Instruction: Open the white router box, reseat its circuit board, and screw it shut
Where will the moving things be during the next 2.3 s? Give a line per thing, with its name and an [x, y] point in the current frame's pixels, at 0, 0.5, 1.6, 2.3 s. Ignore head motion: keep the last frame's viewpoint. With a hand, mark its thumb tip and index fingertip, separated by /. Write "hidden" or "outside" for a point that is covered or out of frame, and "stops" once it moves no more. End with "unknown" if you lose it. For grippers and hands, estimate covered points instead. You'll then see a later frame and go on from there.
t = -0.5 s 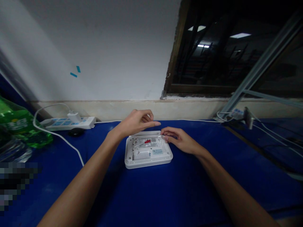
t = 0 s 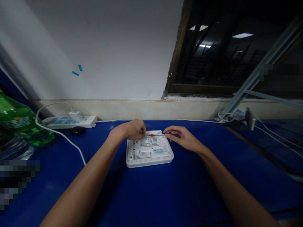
small red-handled screwdriver: [151, 136] [153, 131] [159, 136] [161, 135]
left hand: [143, 137]/[144, 139] [141, 131]/[146, 134] [149, 135]/[151, 138] [151, 136]/[153, 138]
right hand: [166, 136]/[163, 133] [168, 136]/[165, 131] [163, 141]/[158, 136] [161, 139]/[158, 135]

